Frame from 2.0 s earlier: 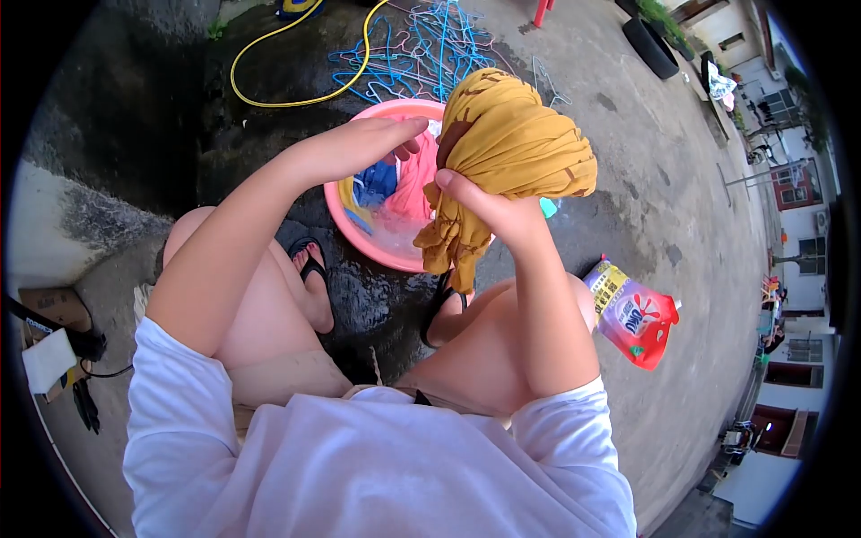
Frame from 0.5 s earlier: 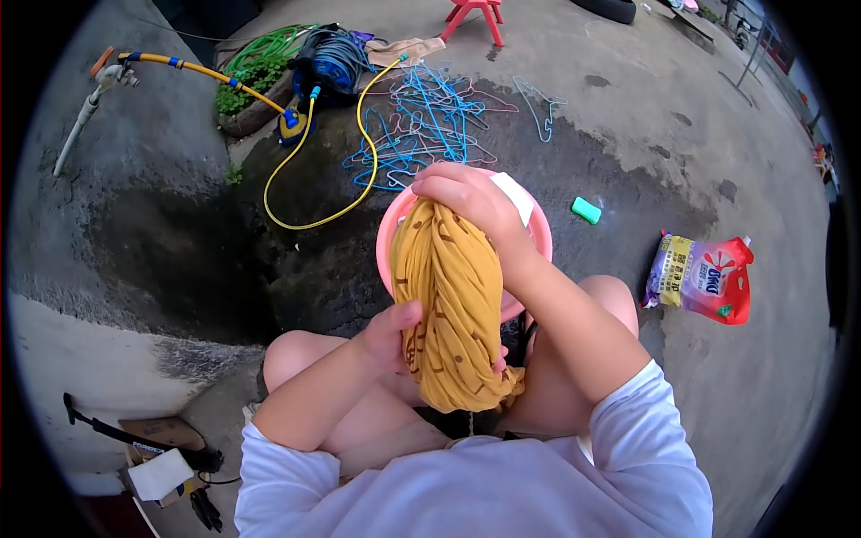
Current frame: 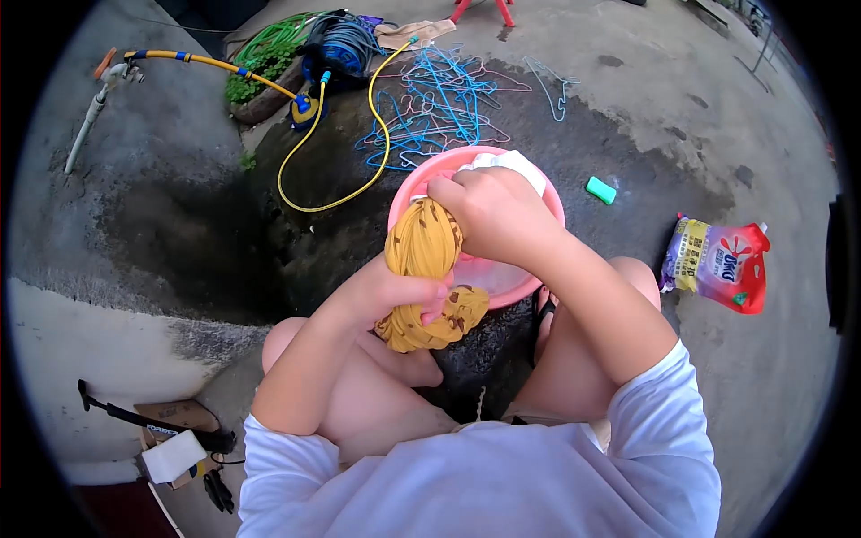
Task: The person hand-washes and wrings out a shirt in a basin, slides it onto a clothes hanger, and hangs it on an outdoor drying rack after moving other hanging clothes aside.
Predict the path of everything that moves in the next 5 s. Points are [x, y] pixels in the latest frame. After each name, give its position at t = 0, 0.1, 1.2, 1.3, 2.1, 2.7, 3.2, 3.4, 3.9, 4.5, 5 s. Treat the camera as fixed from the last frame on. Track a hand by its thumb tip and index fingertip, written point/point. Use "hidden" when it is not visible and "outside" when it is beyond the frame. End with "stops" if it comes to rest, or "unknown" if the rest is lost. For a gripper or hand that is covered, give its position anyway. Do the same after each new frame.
mustard yellow shirt with brown print: [425, 269] [425, 269] [422, 233] [420, 229] [398, 173] [456, 167] [476, 177] [475, 168] [452, 213] [483, 191] [503, 189]
left hand: [442, 292]/[452, 273] [432, 285]/[435, 259] [440, 166]/[440, 173] [430, 134]/[435, 151] [404, 127]/[384, 108] [475, 247]/[462, 190] [493, 239]/[485, 195] [491, 235]/[487, 193] [469, 234]/[471, 188] [497, 237]/[494, 205] [500, 265]/[508, 237]
right hand: [454, 221]/[444, 195] [457, 244]/[453, 222] [455, 304]/[382, 258] [476, 308]/[374, 267] [378, 222]/[397, 209] [405, 164]/[397, 146] [441, 178]/[437, 184] [439, 170]/[434, 178] [422, 199]/[411, 173] [458, 183]/[437, 166] [483, 165]/[458, 153]

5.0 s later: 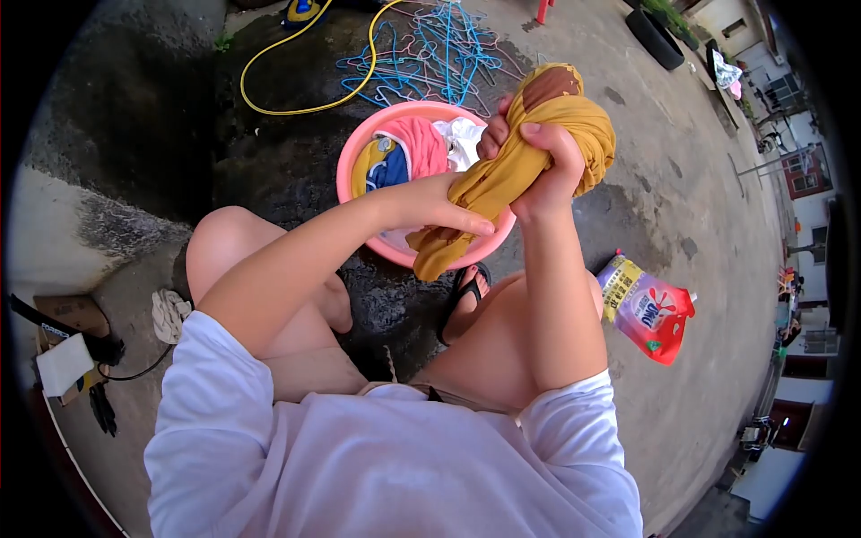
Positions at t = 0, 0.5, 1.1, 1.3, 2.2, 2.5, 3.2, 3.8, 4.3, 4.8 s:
mustard yellow shirt with brown print: [527, 159] [524, 176] [502, 175] [496, 177] [467, 181] [473, 174] [493, 169] [504, 161] [511, 160] [522, 165]
left hand: [488, 231]/[495, 206] [457, 204]/[483, 233] [441, 155]/[472, 169] [442, 161]/[471, 172] [408, 122]/[438, 119] [408, 81]/[472, 118] [490, 250]/[495, 216] [496, 235]/[501, 213] [503, 220]/[507, 199] [454, 125]/[478, 136]
right hand: [535, 127]/[504, 104] [565, 132]/[531, 106] [439, 172]/[449, 146] [428, 178]/[436, 153] [410, 227]/[412, 117] [412, 217]/[411, 149] [461, 200]/[434, 147] [497, 174]/[479, 137] [500, 169]/[475, 137] [526, 156]/[503, 106]

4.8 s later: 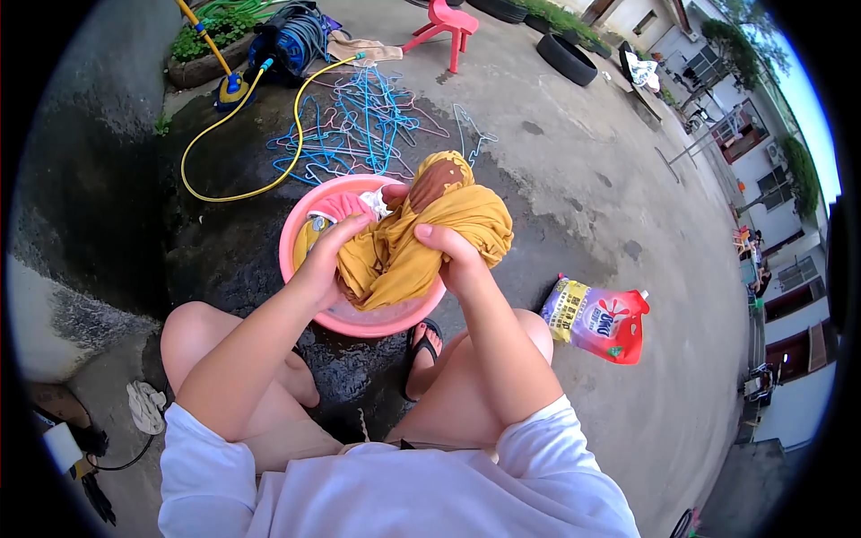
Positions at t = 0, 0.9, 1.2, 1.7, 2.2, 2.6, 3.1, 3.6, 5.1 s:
mustard yellow shirt with brown print: [428, 235] [422, 250] [412, 251] [414, 252] [408, 255] [407, 255] [411, 258] [409, 259] [405, 267]
left hand: [364, 213]/[389, 215] [366, 217]/[390, 217] [367, 233]/[383, 224] [375, 232]/[389, 219] [363, 234]/[382, 232] [360, 233]/[380, 231] [384, 280]/[383, 242] [387, 269]/[381, 241] [386, 315]/[387, 275]
right hand: [426, 231]/[404, 186] [388, 277]/[383, 226] unknown

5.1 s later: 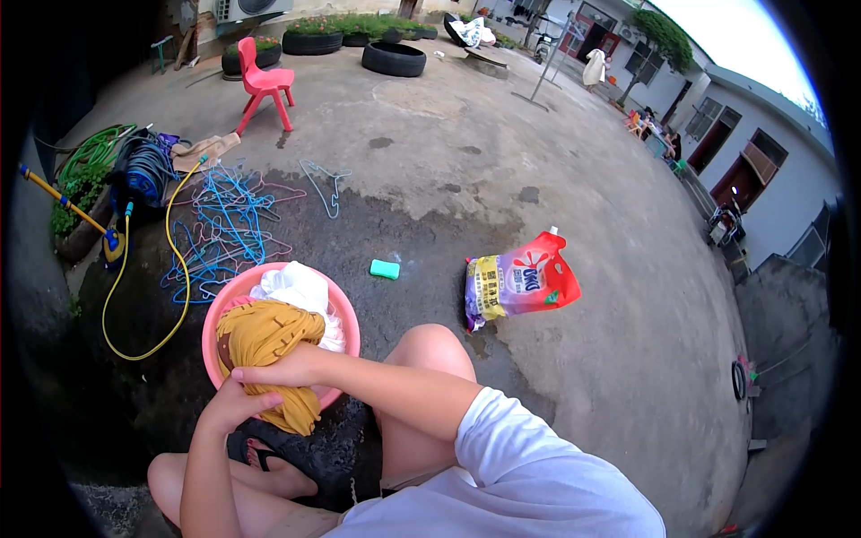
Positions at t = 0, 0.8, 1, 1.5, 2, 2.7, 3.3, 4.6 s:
mustard yellow shirt with brown print: [272, 352] [188, 339] [173, 341] [213, 348] [187, 339] [202, 340] [195, 340] [211, 349]
left hand: [280, 399]/[271, 363] [152, 361]/[180, 321] [195, 367]/[167, 330] [229, 371]/[198, 329] [200, 358]/[175, 325] [217, 353]/[206, 324] [210, 348]/[199, 324] [220, 362]/[207, 330]
right hand: [237, 375]/[236, 366] [221, 338]/[201, 346] [222, 318]/[192, 339] [227, 343]/[203, 351] [214, 405]/[192, 381] [218, 403]/[196, 377] [211, 397]/[193, 360] [214, 413]/[197, 388]

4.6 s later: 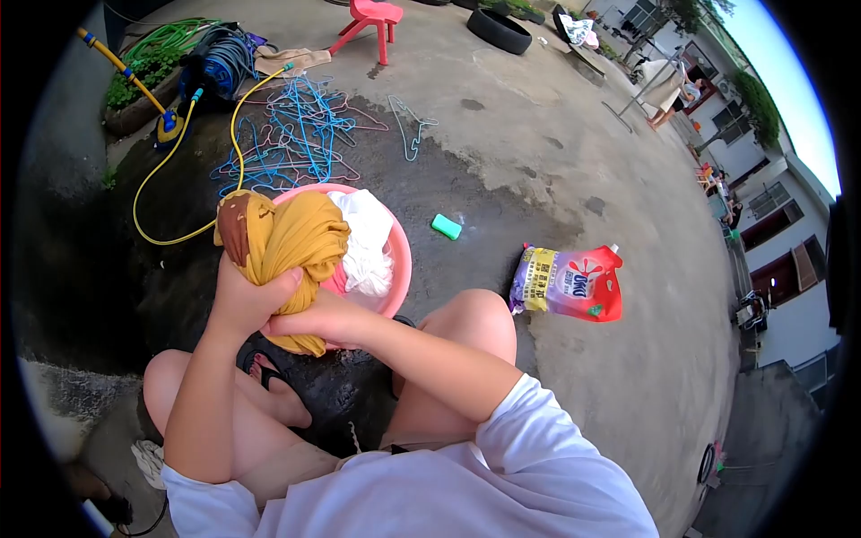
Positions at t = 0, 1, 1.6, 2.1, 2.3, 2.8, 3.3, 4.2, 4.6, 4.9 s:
mustard yellow shirt with brown print: [285, 253] [265, 237] [206, 237] [197, 247] [198, 249] [199, 248] [191, 248] [187, 239] [195, 233] [194, 229]
left hand: [293, 271]/[286, 230] [283, 247]/[273, 225] [216, 210]/[213, 197] [209, 221]/[206, 215] [209, 225]/[205, 217] [207, 225]/[204, 218] [196, 221]/[195, 215] [188, 198]/[192, 196] [204, 201]/[202, 190] [201, 200]/[202, 193]
right hand: [266, 327]/[249, 293] [268, 329]/[262, 300] [298, 281]/[287, 265] [356, 215]/[345, 206] [388, 197]/[379, 188] [427, 189]/[422, 189] [456, 177]/[446, 176] [340, 328]/[343, 324] [349, 317]/[356, 313] [343, 263]/[346, 264]

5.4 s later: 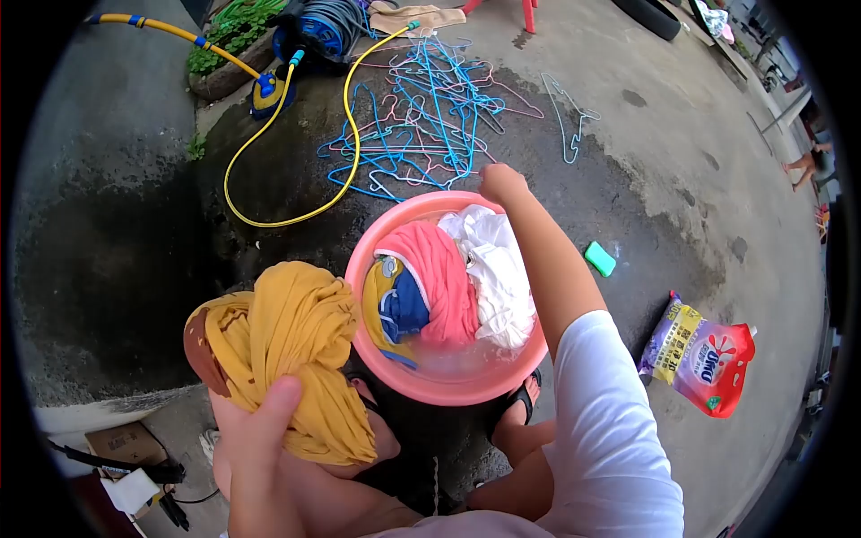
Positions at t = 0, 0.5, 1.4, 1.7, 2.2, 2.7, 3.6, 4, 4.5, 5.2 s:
mustard yellow shirt with brown print: [285, 356] [280, 256] [293, 258] [342, 295] [229, 345] [254, 411] hidden hidden hidden hidden
large blue clothes hanger: [445, 100] [445, 100] [550, 122] [560, 89] [545, 96] [487, 101] [234, 2] hidden hidden hidden
left hand: [286, 377]/[241, 313] [284, 267]/[235, 276] [311, 285]/[289, 265] [374, 314]/[355, 287] [247, 423]/[231, 372] [261, 456]/[247, 428] unknown
right hand: [483, 186]/[483, 176] [437, 149]/[450, 123] [495, 144]/[489, 147] [512, 136]/[499, 137] [516, 130]/[506, 127] [460, 132]/[454, 140] outside unknown

